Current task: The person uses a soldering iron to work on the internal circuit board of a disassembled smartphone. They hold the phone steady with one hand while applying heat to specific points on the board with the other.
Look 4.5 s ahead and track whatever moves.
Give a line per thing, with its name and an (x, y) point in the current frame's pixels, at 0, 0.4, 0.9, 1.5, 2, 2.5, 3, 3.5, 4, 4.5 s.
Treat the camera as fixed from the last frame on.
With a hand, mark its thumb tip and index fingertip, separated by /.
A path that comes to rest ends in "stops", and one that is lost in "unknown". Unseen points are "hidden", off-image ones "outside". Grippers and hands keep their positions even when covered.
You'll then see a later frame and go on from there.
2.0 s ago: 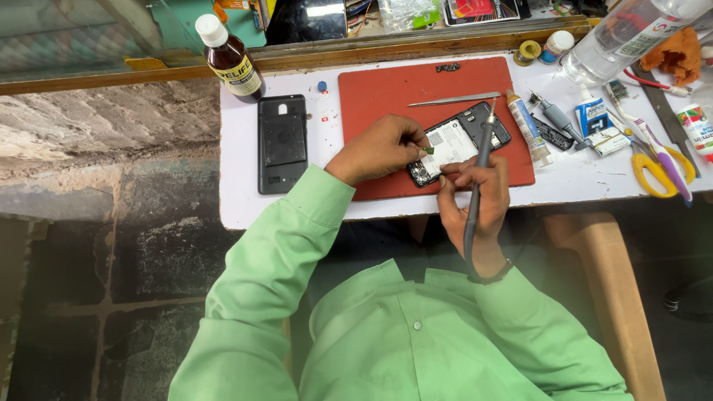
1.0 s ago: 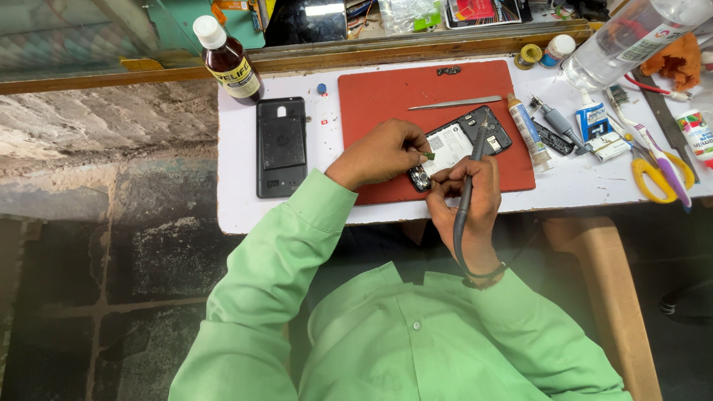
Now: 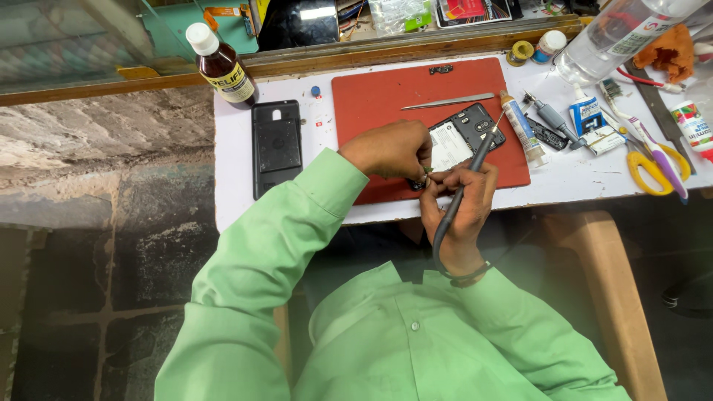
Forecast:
grey soldering iron: (466, 184) (466, 184) (471, 182) (485, 173) (494, 177) (502, 198) (502, 203) (503, 200) stops
left hand: (416, 181)/(413, 170) (418, 175)/(413, 167) (420, 170)/(421, 156) (418, 164)/(417, 163) stops
right hand: (431, 182)/(450, 176) (430, 183)/(450, 176) (430, 184)/(451, 182) (447, 172)/(468, 169) (460, 182)/(476, 176) (487, 197)/(486, 172) (475, 201)/(478, 188) (476, 191)/(475, 182) stops

